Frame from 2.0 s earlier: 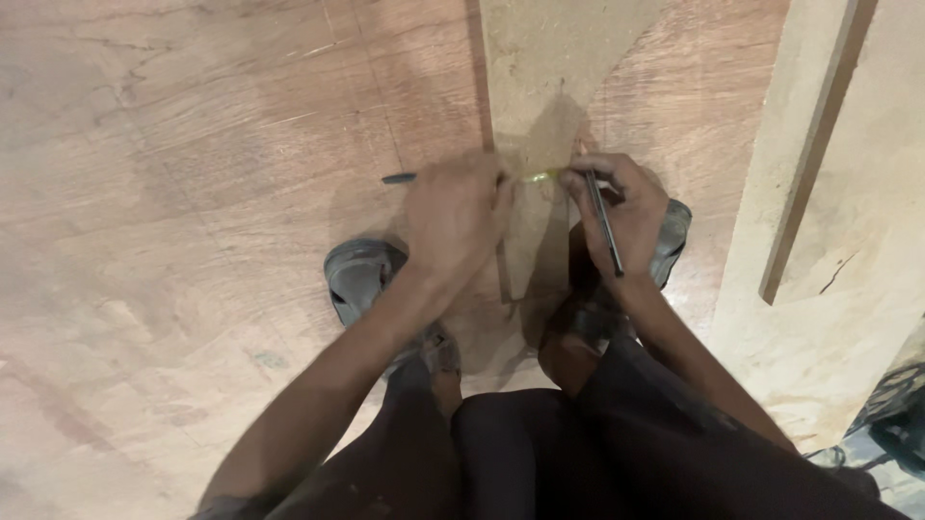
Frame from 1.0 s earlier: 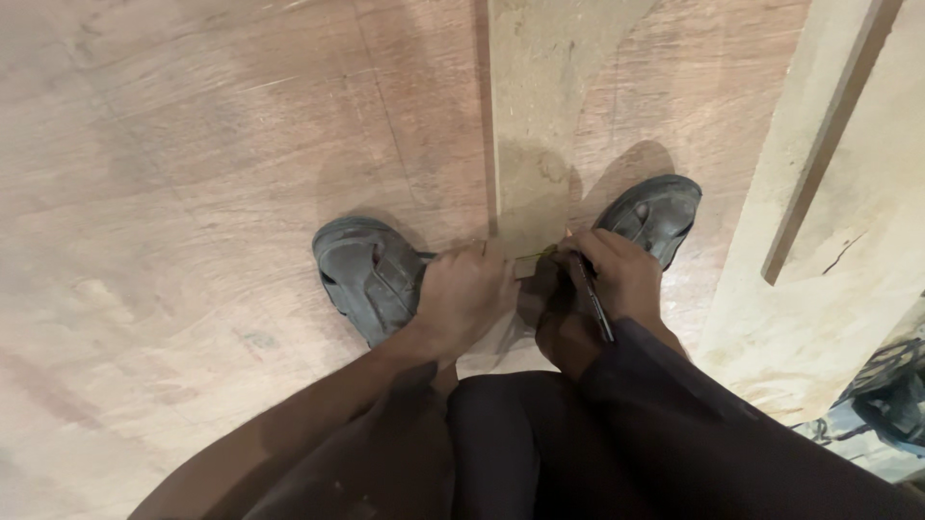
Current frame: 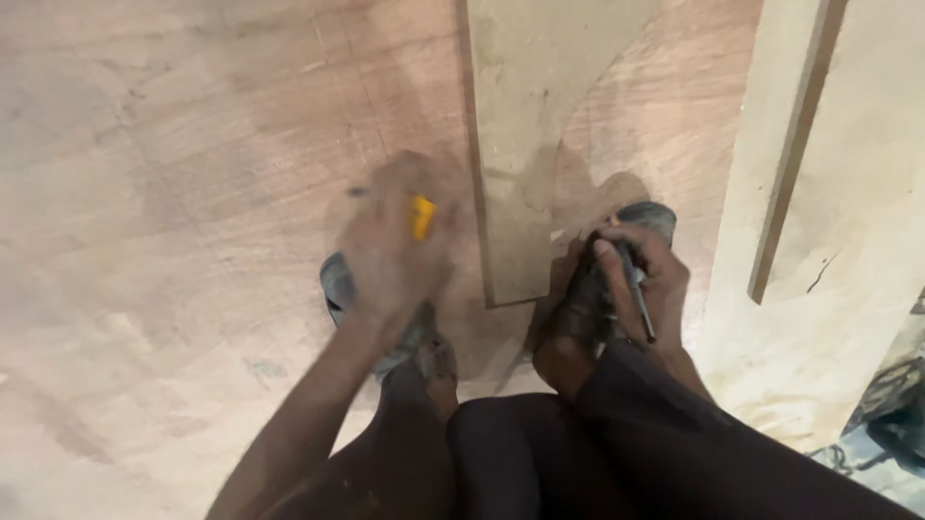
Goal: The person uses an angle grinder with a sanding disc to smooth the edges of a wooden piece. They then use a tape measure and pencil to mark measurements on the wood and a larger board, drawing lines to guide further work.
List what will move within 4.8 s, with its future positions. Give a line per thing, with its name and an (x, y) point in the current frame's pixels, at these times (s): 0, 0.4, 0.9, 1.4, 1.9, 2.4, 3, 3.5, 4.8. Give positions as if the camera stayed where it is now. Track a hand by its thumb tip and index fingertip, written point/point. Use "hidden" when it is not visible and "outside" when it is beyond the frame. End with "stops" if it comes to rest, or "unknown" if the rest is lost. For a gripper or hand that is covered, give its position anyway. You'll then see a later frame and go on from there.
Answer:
yellow tape measure: (419, 217) (349, 177) stops
striped pencil: (633, 285) (615, 296) (626, 287) (674, 382) (608, 447) (637, 368) (605, 319) (548, 320) (546, 318)
curved MDF template piece: hidden hidden outside outside outside outside (461, 39) (484, 64) (486, 44)
left hand: (454, 200)/(419, 167) (448, 198)/(419, 159) (548, 289)/(498, 173) (510, 184)/(445, 98) (505, 67)/outside outside (366, 86)/outside (426, 31)/outside (529, 147)/(490, 119)
right hand: (601, 248)/(605, 234) (584, 263)/(587, 245) (603, 245)/(599, 235) (634, 365)/(610, 359) (571, 472)/(564, 467) (596, 357)/(592, 358) (561, 299)/(581, 280) (510, 309)/(527, 303) (521, 295)/(530, 295)

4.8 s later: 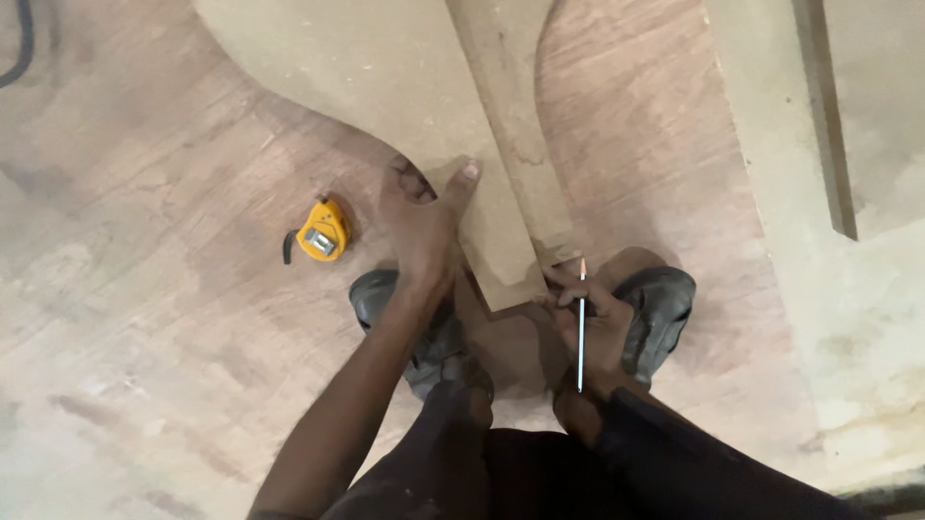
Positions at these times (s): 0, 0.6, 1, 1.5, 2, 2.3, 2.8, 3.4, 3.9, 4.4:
striped pencil: (581, 326) (582, 330) (585, 331) (586, 328) (583, 328) (582, 330) (600, 268) (532, 142) (543, 147) (572, 256)
curved MDF template piece: (412, 94) (417, 103) (421, 105) (423, 106) (418, 107) (419, 108) (415, 109) (414, 111) stops
left hand: (471, 172)/(437, 157) (470, 173)/(429, 139) (471, 172)/(430, 141) (472, 173)/(430, 145) (470, 175)/(426, 147) stops
right hand: (549, 307)/(558, 305) (549, 301)/(557, 305) (552, 302)/(558, 305) (554, 300)/(558, 300) (552, 300)/(556, 299) (551, 301)/(555, 300) (568, 243)/(580, 217) (512, 133)/(509, 114) (519, 138)/(512, 123) (551, 248)/(548, 238)

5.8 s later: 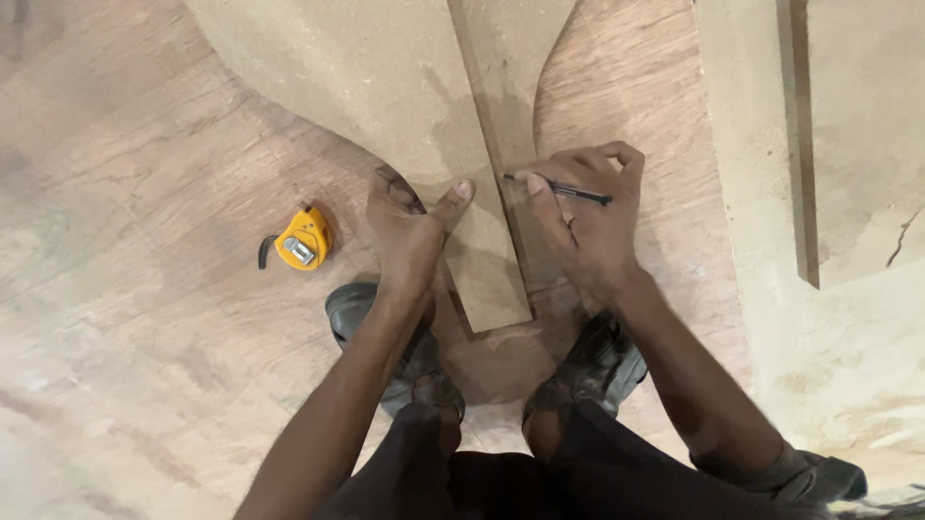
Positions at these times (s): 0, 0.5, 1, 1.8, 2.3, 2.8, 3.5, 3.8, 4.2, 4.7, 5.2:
striped pencil: (558, 188) (594, 213) (536, 229) (696, 189) (619, 237) (527, 304) (536, 312) (532, 314) (534, 263) (539, 211) (544, 156)
curved MDF piece with stained stem: (509, 79) (509, 79) (485, 41) outside (649, 4) stops
curved MDF template piece: (412, 101) (407, 80) (264, 99) (387, 55) (417, 87) (389, 113) (397, 108) (402, 102) (294, 166) (346, 184) (340, 189)
left hand: (466, 181)/(421, 151) (464, 182)/(427, 160) (351, 189)/(303, 179) (468, 190)/(346, 144) (510, 243)/(421, 208) (440, 251)/(502, 236) (459, 257)/(506, 245) (469, 254)/(479, 224) (481, 301)/(424, 233) (299, 142)/(77, 95) (263, 119)/(97, 123)
right hand: (531, 168)/(515, 162) (567, 201)/(557, 179) (477, 259)/(520, 222) (598, 205)/(668, 179) (560, 240)/(588, 226) (464, 382)/(500, 330) (477, 369)/(508, 340) (476, 368)/(507, 339) (535, 327)/(542, 294) (599, 201)/(560, 178) (593, 143)/(562, 145)

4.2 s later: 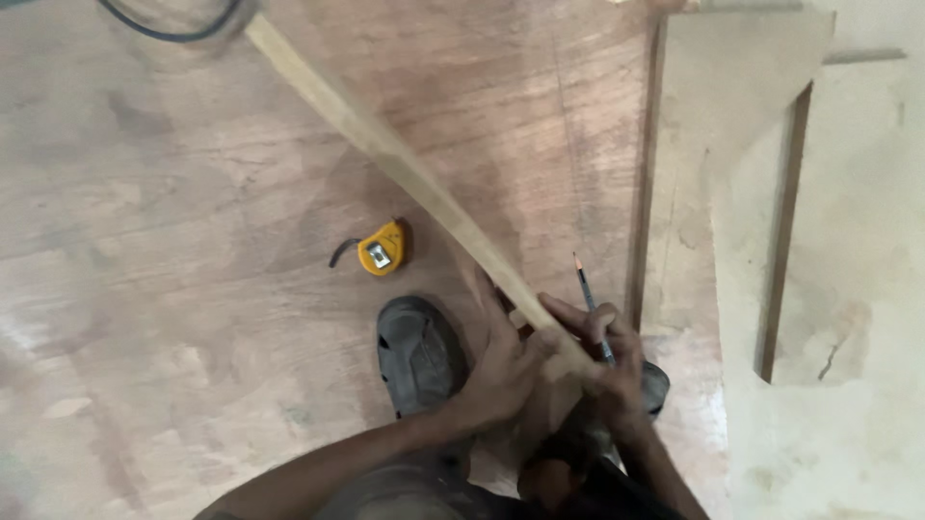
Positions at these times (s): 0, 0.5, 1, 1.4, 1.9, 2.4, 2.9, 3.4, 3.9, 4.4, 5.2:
striped pencil: (593, 309) (603, 269) (613, 231) (621, 201) (599, 199) (610, 234) (582, 213) (620, 156) (771, 275) (737, 287) (709, 308)
curved MDF piece with stained stem: (698, 152) (698, 152) (698, 152) (698, 152) (698, 152) (698, 152) (698, 152) (698, 152) (760, 158) (630, 154) (578, 212)
curved MDF template piece: (419, 188) (447, 214) (429, 219) (384, 208) (352, 212) (129, 228) (363, 238) (433, 179) (445, 161) (342, 170) (269, 194)
left hand: (550, 328)/(495, 272) (447, 168)/(294, 86) (414, 147)/(279, 110) (338, 128)/(195, 122) (453, 216)/(387, 148) (27, 248)/(21, 186) (170, 222)/(217, 173) (299, 218)/(281, 209) (440, 233)/(371, 130) (334, 244)/(269, 192) (454, 154)/(443, 118)
right hand: (588, 362)/(592, 338) (654, 270)/(620, 251) (663, 225)/(629, 226) (574, 238)/(600, 203) (569, 230)/(590, 177) (582, 251)/(599, 245) (535, 233)/(566, 223) (570, 187)/(592, 171) (676, 259)/(735, 261) (649, 299)/(700, 303) (677, 308)/(641, 274)

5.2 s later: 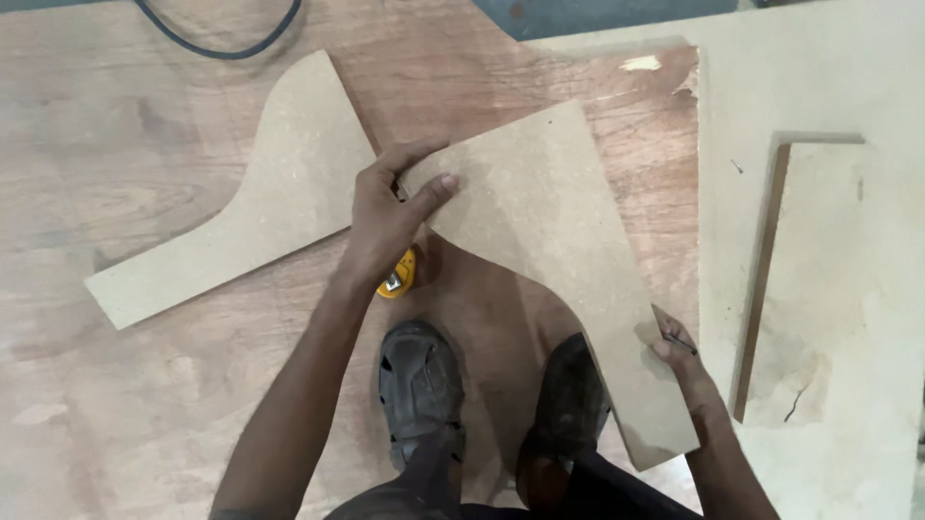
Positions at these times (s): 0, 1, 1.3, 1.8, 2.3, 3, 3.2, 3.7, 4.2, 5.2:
striped pencil: (679, 344) (720, 291) (737, 220) (776, 168) (753, 187) (709, 62) (764, 110) (793, 43) (765, 9) (849, 22)
curved MDF piece with stained stem: (564, 246) (634, 263) (637, 173) (655, 92) (799, 60) (488, 89) (488, 83) (497, 66) (507, 69) (513, 62)
left hand: (456, 180)/(446, 144) (498, 323)/(531, 260) (445, 199)/(486, 138) (454, 140)/(484, 62) (653, 282)/(671, 179) (423, 104)/outside (424, 34)/outside outside outside outside
right hand: (652, 343)/(616, 308) (724, 263)/(733, 272) (706, 203)/(736, 218) (745, 159)/(769, 163) (644, 196)/(722, 116) (619, 115)/(693, 25) (669, 142)/(730, 110) (681, 107)/(747, 67) (710, 113)/(723, 15) (750, 54)/(803, 37)

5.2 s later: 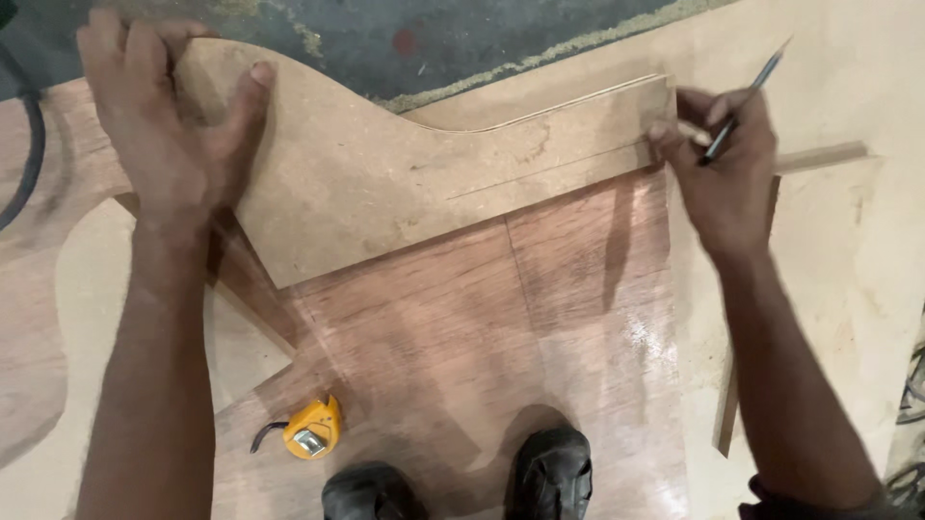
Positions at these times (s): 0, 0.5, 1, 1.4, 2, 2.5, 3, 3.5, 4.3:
yellow tape measure: (312, 430) (312, 430) (312, 430) (312, 430) (312, 430) (312, 430) (312, 430) (312, 430) (309, 475)
striped pencil: (744, 103) (716, 113) (708, 109) (659, 86) (662, 71) (645, 71) (614, 65) (582, 137) (348, 426)
curved MDF piece with stained stem: (405, 176) (405, 178) (397, 180) (401, 182) (397, 179) (384, 167) (374, 167) (412, 205) (412, 205)
curved MDF template piece: (94, 368) (94, 368) (94, 368) (94, 368) (94, 368) (94, 368) (94, 368) (90, 433) (128, 482)
left hand: (247, 99)/(195, 66) (249, 93)/(199, 59) (248, 95)/(183, 42) (247, 91)/(181, 34) (238, 88)/(166, 34) (231, 80)/(152, 27) (244, 104)/(138, 41) (144, 494)/outside (193, 512)/outside
right hand: (654, 132)/(703, 117) (642, 133)/(679, 143) (642, 131)/(677, 146) (622, 122)/(639, 118) (612, 118)/(653, 122) (609, 108)/(635, 120) (602, 127)/(612, 107) (513, 254)/(538, 126) (325, 492)/(329, 443)

